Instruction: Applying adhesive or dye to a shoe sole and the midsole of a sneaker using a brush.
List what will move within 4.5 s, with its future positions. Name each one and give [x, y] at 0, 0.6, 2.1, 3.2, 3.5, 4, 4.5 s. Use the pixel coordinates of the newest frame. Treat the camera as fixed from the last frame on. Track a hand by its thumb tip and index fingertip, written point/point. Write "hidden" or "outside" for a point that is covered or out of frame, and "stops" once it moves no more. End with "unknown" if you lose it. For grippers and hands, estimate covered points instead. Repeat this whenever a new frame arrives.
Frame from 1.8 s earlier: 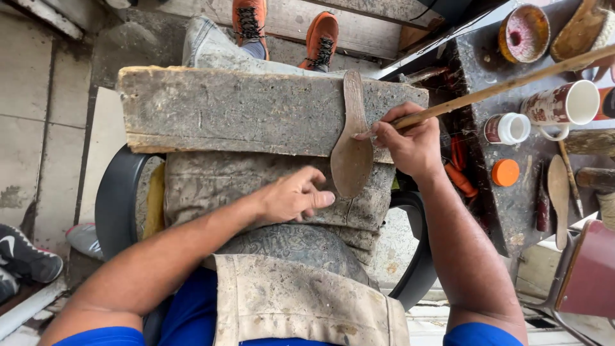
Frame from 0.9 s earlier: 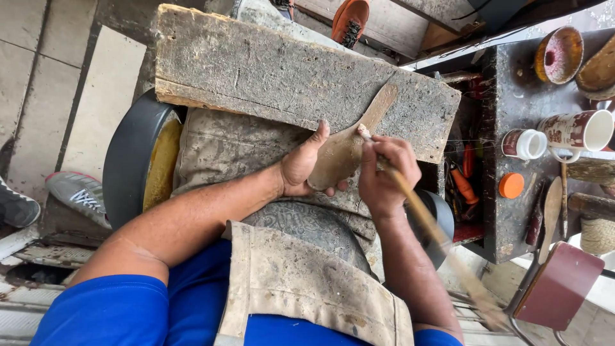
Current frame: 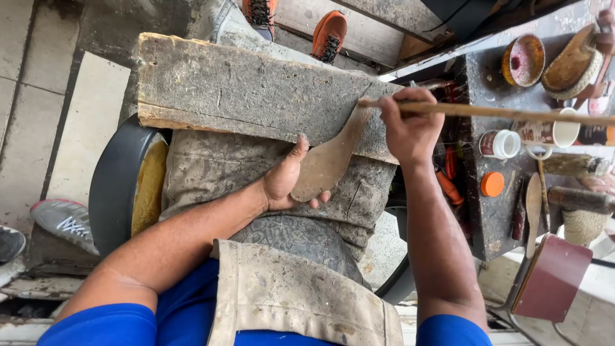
brown leather insole: [332, 157] [332, 155] [334, 158] [398, 162] [381, 167] [389, 234] [464, 233]
long thick wooden brush: [495, 112] [505, 124] [508, 144] [539, 214] [539, 204] [567, 223] [567, 223]
left hand: [302, 136]/[342, 160] [302, 134]/[341, 159] [305, 147]/[340, 172] [387, 179]/[387, 140] [358, 168]/[374, 149] [378, 209]/[395, 214] [393, 189]/[410, 199]
right hand: [378, 97]/[393, 98] [390, 97]/[403, 100] [395, 87]/[410, 87] [502, 254]/[511, 241] [507, 227]/[530, 220] [413, 241]/[409, 222] [475, 249]/[474, 240]

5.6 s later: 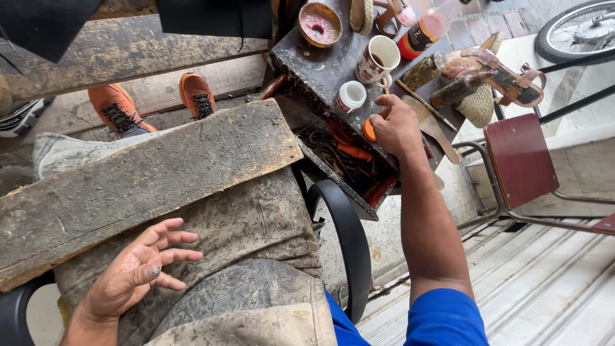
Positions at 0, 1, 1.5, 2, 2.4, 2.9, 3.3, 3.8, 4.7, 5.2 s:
orange jar lid: [370, 129] [373, 112] [353, 92] [300, 139] [220, 229] [218, 254] [237, 211] [292, 98] [295, 32] [295, 32]
small white jar with red label: [350, 97] [350, 97] [350, 97] [296, 146] [217, 231] [218, 250] [233, 214] [279, 106] [290, 44] [290, 44]
left hand: [155, 267]/[181, 222] [139, 260]/[164, 225] [147, 266]/[165, 228] [205, 287]/[195, 211] [251, 252]/[216, 197] [232, 283]/[233, 207] [257, 245]/[251, 194] [302, 133]/[288, 88] [270, 79]/[249, 29] [182, 227]/[141, 180]
right hand: [377, 117]/[375, 104] [369, 124]/[373, 109] [336, 102]/[354, 86] [283, 152]/[298, 137] [217, 262]/[220, 228] [228, 293]/[228, 261] [234, 251]/[240, 211] [331, 122]/[366, 89] [390, 76]/[387, 80] [389, 78]/[381, 89]

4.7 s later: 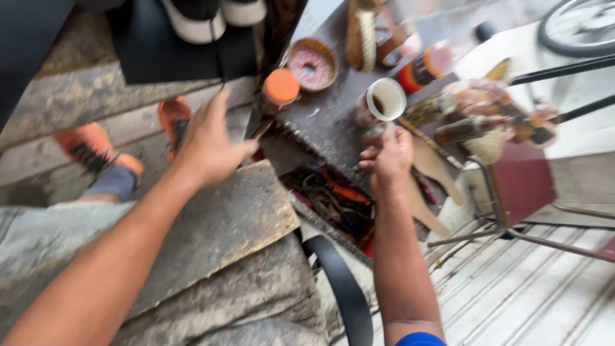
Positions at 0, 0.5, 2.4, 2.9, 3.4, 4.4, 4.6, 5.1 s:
white patterned coffee mug: [381, 103] [375, 135] hidden outside [374, 119] stops
black sneaker with white midsole: hidden hidden outside hidden hidden outside outside [104, 271]
left hand: [254, 147]/[227, 90] [162, 316]/[108, 280] [147, 313]/[100, 300] [143, 317]/[102, 298] [147, 317]/[106, 292] outside outside outside
right hand: [390, 128]/[387, 130] [392, 163]/[382, 170] unknown

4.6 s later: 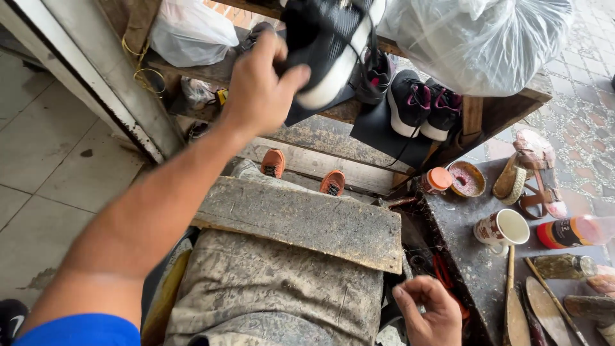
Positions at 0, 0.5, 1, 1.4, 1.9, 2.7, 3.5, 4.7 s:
black sneaker with white midsole: [327, 48] [311, 195] [331, 258] [307, 272] [308, 266] [293, 233] [320, 239] [309, 235]
thin wooden brush: [555, 301] [555, 301] [555, 301] [555, 301] [555, 301] [555, 301] [559, 298] outside
left hand: [304, 74]/[282, 65] [266, 252]/[247, 250] [264, 331]/[275, 320] [334, 259]/[313, 196] [324, 246]/[311, 203] [312, 208]/[308, 197] [328, 218]/[315, 180] [311, 205]/[304, 174]
right hand: [396, 287]/[402, 290] [322, 309]/[335, 243] [339, 293]/[335, 246] [318, 303]/[307, 261] [325, 292]/[332, 262] outside [597, 344]/[584, 326] outside

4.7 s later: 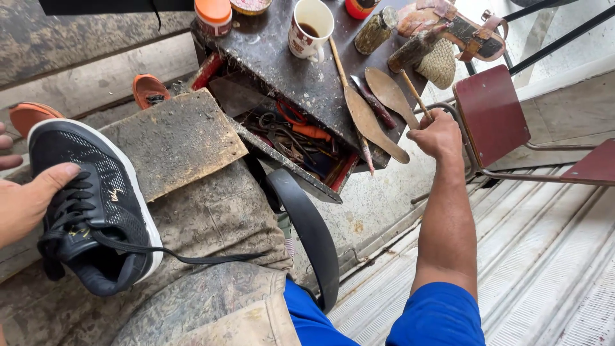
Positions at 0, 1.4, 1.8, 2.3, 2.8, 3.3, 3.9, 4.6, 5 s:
brown leather insole: [371, 125] [371, 125] [363, 115] [387, 112] stops
orange jar lid: [212, 7] [212, 7] [212, 7] [212, 7] [212, 7] outside [204, 115] [293, 248] [314, 159]
small white jar with red label: [213, 22] [213, 22] [213, 22] [213, 22] [213, 22] [209, 60] [200, 134] [257, 240] [299, 167]
black sneaker with white midsole: [94, 204] [91, 204] [91, 200] [93, 200] [82, 204] [88, 202] stops
thin wooden brush: [416, 96] [323, 133] [361, 115] [402, 96] [314, 71] outside [163, 107] [295, 284] [322, 164]
knife with dark red handle: [377, 107] [305, 128] hidden hidden hidden hidden hidden hidden hidden
left hand: [65, 164]/[4, 131] [71, 163]/[19, 132] [69, 168]/[17, 137] [70, 170]/[18, 137] [64, 170]/[5, 134] [43, 189]/outside [145, 222]/[61, 167] [300, 283]/[304, 198] [304, 202]/[304, 136]
right hand: [410, 137]/[421, 130] [331, 149]/[328, 146] [354, 138]/[365, 127] [390, 126]/[397, 119] [307, 97]/[310, 87] [190, 18]/outside [183, 137]/[203, 95] [301, 275]/[288, 231] [312, 186]/[314, 140]

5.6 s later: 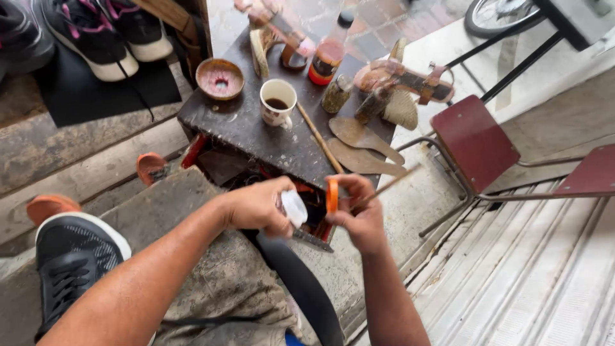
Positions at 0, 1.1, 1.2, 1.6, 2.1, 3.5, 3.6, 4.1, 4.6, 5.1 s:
orange jar lid: [332, 195] [321, 173] stops
small white jar with red label: [291, 208] [287, 150] stops
black sneaker with white midsole: [77, 274] [77, 274] [77, 274] [86, 305] outside [154, 270] [153, 270] [154, 271] [151, 272] [161, 269]
thin wooden brush: [389, 185] hidden hidden [213, 240] [263, 316] [328, 131] [323, 129] [330, 121] [325, 142] [224, 236]
left hand: [293, 234]/[296, 206] [140, 188]/[125, 160] [89, 210]/[42, 192] [106, 275]/[31, 252] outside [161, 242]/[100, 216] [160, 241]/[99, 216] [160, 242]/[98, 215] [155, 241]/[93, 211] [167, 238]/[99, 208]
right hand: [322, 215]/[336, 182] [341, 194]/[337, 187] [344, 202]/[334, 200] [191, 321]/[180, 288] outside [296, 141]/[295, 138] [293, 138]/[292, 137] [296, 132]/[297, 131] [305, 136]/[309, 142] [182, 242]/[180, 239]

